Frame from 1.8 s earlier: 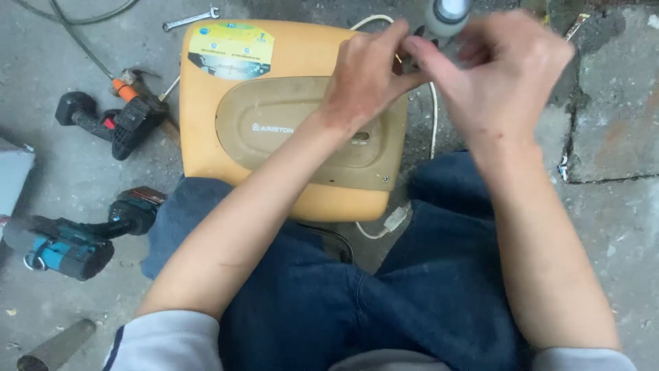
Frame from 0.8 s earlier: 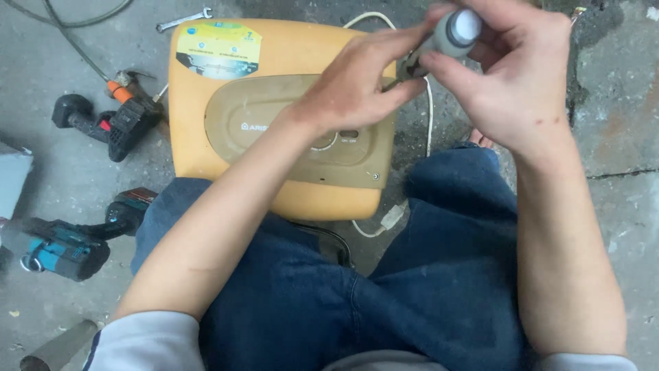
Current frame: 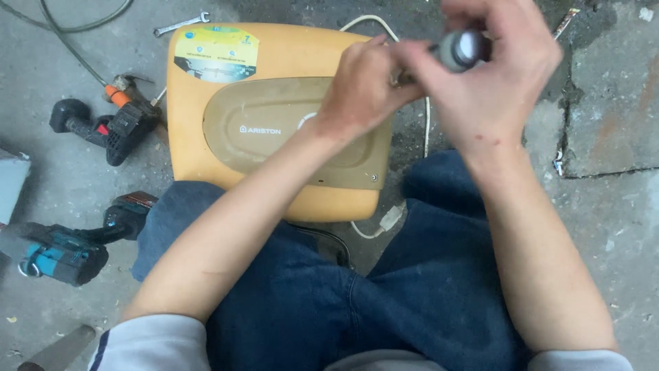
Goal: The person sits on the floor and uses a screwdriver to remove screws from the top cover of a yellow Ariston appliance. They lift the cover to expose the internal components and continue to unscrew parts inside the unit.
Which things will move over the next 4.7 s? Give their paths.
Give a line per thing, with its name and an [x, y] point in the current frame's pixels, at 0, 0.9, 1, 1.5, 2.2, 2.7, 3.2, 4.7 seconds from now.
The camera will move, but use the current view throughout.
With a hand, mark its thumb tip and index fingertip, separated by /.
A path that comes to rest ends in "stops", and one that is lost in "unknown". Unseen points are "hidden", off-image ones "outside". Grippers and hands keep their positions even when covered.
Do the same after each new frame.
grey and blue screwdriver: [451, 54] [433, 42] [430, 56] [420, 64] [426, 46] [424, 41] [425, 51] [426, 42]
left hand: [436, 85]/[433, 54] [421, 81]/[429, 43] [413, 93]/[435, 53] [409, 93]/[428, 39] [409, 78]/[414, 32] [413, 73]/[413, 37] [406, 86]/[429, 11] [417, 80]/[420, 42]
right hand: [408, 33]/[446, 10] [423, 50]/[443, 2] [432, 82]/[427, 14] [428, 88]/[418, 9] [412, 67]/[429, 4] [391, 49]/outside [425, 69]/[422, 12] [428, 56]/[431, 1]

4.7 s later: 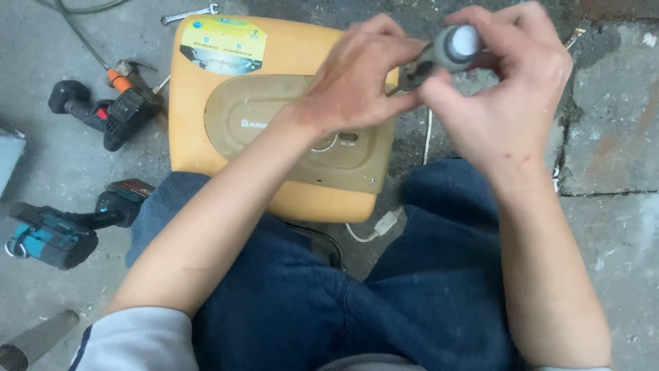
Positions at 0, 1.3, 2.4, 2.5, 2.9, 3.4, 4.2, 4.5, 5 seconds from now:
grey and blue screwdriver: [441, 56] [454, 66] [435, 64] [431, 50] [411, 36] [328, 69] [219, 111] [236, 101] [212, 100]
tan Ariston cover panel: [297, 127] [297, 127] [297, 127] [297, 127] [297, 127] [297, 127] [297, 127] [297, 127] [316, 119]
left hand: [429, 92]/[434, 56] [430, 98]/[454, 44] [433, 95]/[440, 63] [436, 85]/[436, 49] [419, 69]/[419, 27] [402, 50]/[390, 27] [198, 91]/[199, 71] [231, 94]/[233, 73] [235, 114]/[246, 105]
right hand: [443, 69]/[450, 17] [474, 81]/[442, 33] [425, 96]/[448, 9] [436, 93]/[446, 8] [425, 103]/[417, 74] [426, 77]/[427, 71] [421, 142]/[420, 141] [438, 120]/[433, 131] [403, 119]/[395, 129]

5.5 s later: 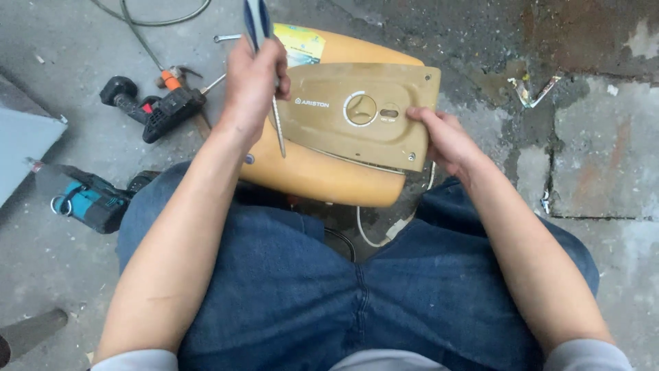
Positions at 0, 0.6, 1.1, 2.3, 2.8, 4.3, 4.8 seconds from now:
grey and blue screwdriver: [265, 52] [384, 136] [377, 136] [358, 111] [362, 119] [388, 147] [389, 149]
tan Ariston cover panel: [348, 109] [341, 102] [344, 96] [371, 89] [368, 104] [370, 124] [362, 120]
left hand: [275, 51]/[279, 58] [382, 172]/[378, 128] [373, 138]/[371, 118] [374, 132]/[352, 109] [377, 136]/[362, 120] [388, 175]/[381, 167] [391, 176]/[387, 165]
right hand: [416, 113]/[409, 119] [408, 121]/[399, 117] [439, 123]/[414, 114] [398, 129]/[395, 125] [389, 156]/[387, 143] [408, 191]/[409, 172] [399, 192]/[408, 173]

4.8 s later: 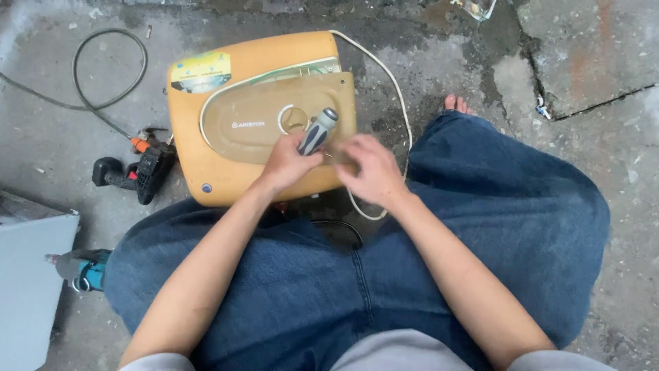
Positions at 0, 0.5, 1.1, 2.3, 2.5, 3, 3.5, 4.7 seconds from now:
grey and blue screwdriver: [315, 134] [270, 99] [198, 55] [162, 83] [164, 74] [189, 64] [191, 62] [225, 84]
tan Ariston cover panel: [280, 120] [283, 97] [289, 100] [416, 70] [420, 75] [360, 61] stops
left hand: [326, 158]/[323, 148] [296, 108]/[285, 119] [222, 68]/[223, 67] [182, 94]/[185, 97] [185, 87]/[189, 91] [209, 72]/[213, 78] [206, 56]/[219, 70] [248, 94]/[232, 82]
right hand: [337, 169]/[337, 149] [388, 103]/[390, 104] [379, 93]/[370, 111] [435, 102]/[432, 111] [437, 105]/[450, 110] [379, 93]/[375, 89] [325, 144]/[308, 102] [324, 129]/[316, 97]

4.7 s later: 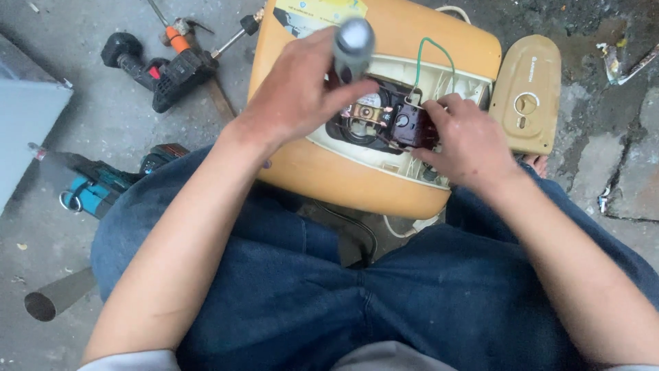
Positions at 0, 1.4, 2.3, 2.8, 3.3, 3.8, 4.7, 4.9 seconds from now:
grey and blue screwdriver: [350, 57] [374, 77] [361, 91] [367, 77] [356, 77] [364, 62] [360, 78] [365, 61]
left hand: [376, 89]/[361, 59] [408, 102]/[391, 60] [370, 116]/[378, 78] [356, 116]/[369, 74] [375, 93]/[367, 60] [368, 86]/[351, 71] [359, 105]/[370, 61] [380, 91]/[364, 53]
right hand: [423, 150]/[433, 104] [381, 94]/[372, 53] [386, 110]/[341, 66] [396, 84]/[377, 63] [355, 38]/[390, 37] [352, 76]/[387, 52] [383, 95]/[358, 52] [351, 67]/[394, 52]

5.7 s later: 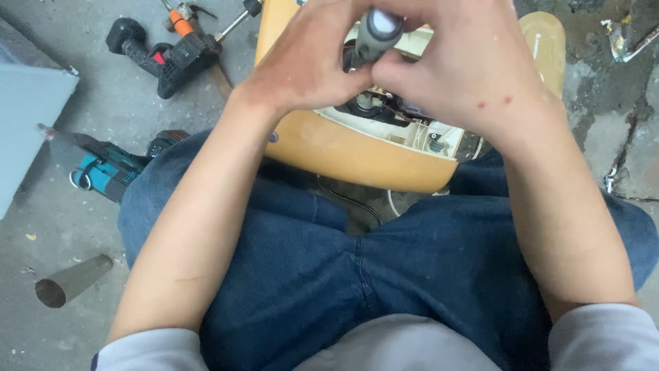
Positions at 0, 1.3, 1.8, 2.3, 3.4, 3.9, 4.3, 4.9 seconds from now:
grey and blue screwdriver: [375, 37] [387, 28] [384, 27] [360, 5] hidden outside outside [273, 4]
tan Ariston cover panel: [543, 52] [543, 52] [543, 52] [543, 52] [543, 52] [543, 52] outside [622, 40]
left hand: [376, 71]/[392, 12] [374, 60]/[368, 22] [383, 70]/[375, 16] [386, 17]/outside outside outside unknown
right hand: [391, 57]/[373, 10] [374, 64]/[378, 4] [384, 48]/outside [357, 85]/[360, 62] [404, 77]/[396, 68] [555, 125]/[554, 125] [528, 132]/[523, 133] [485, 114]/[487, 113]

